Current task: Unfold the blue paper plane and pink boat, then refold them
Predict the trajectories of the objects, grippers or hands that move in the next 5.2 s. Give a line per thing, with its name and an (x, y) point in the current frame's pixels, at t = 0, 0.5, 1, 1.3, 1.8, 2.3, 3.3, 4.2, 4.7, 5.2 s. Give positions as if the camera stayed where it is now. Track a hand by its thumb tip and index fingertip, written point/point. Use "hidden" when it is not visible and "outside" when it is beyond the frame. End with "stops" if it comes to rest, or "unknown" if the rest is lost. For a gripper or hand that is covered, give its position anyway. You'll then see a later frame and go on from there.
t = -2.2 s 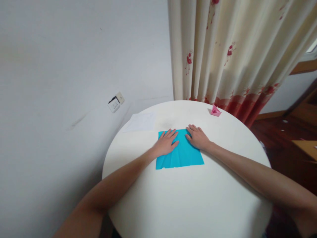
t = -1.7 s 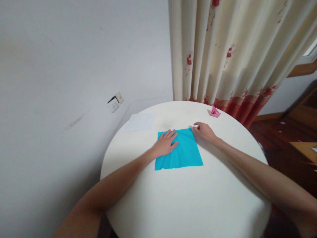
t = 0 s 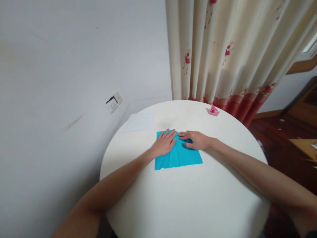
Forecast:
right hand: (186, 145)/(177, 141) (183, 137)/(179, 131) (187, 135)/(186, 125) (179, 141)/(175, 133) (178, 142)/(176, 132) (178, 141)/(178, 131) (181, 138)/(181, 129) (189, 131)/(185, 128) (188, 139)/(186, 127) (195, 126)/(191, 123)

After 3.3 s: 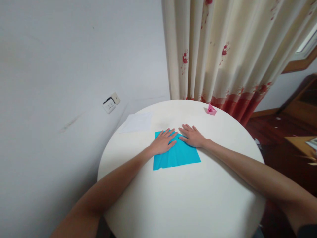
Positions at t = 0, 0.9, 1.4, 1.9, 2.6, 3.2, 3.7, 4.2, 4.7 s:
right hand: (179, 138)/(179, 129) (187, 131)/(183, 128) (186, 139)/(184, 127) (193, 125)/(189, 123) (176, 142)/(172, 136) (176, 143)/(171, 137) (175, 143)/(171, 137) (178, 139)/(174, 135) (186, 133)/(185, 127)

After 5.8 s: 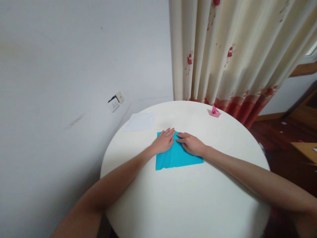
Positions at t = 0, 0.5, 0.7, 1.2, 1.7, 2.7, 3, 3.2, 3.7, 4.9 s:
right hand: (183, 143)/(174, 141) (184, 145)/(177, 147) (184, 145)/(178, 147) (185, 143)/(178, 146) (185, 144)/(179, 146) (182, 142)/(179, 138) stops

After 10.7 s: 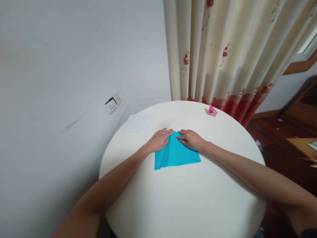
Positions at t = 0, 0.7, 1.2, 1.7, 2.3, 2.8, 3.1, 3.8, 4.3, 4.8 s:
left hand: (167, 139)/(174, 132) (169, 144)/(177, 146) (168, 142)/(176, 141) (167, 140)/(174, 134) (169, 141)/(175, 138) (169, 141)/(175, 139) (169, 141)/(175, 139) (168, 140)/(176, 140) (165, 138)/(174, 137) (171, 138)/(174, 133)
right hand: (179, 141)/(176, 139) (179, 141)/(175, 138) (180, 141)/(175, 138) (180, 141)/(175, 138) (179, 141)/(176, 138) (180, 139)/(176, 131) (184, 129)/(186, 137) (180, 132)/(174, 139) (177, 140)/(172, 139) (177, 145)/(173, 143)

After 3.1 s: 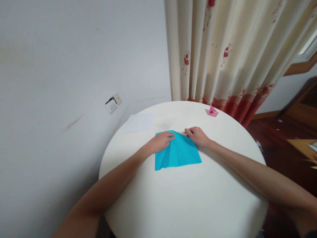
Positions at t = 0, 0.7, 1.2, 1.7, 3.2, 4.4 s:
right hand: (184, 129)/(186, 137) (181, 133)/(175, 139) (177, 140)/(173, 139) (178, 145)/(173, 144) (178, 147)/(172, 139) (186, 151)/(188, 156)

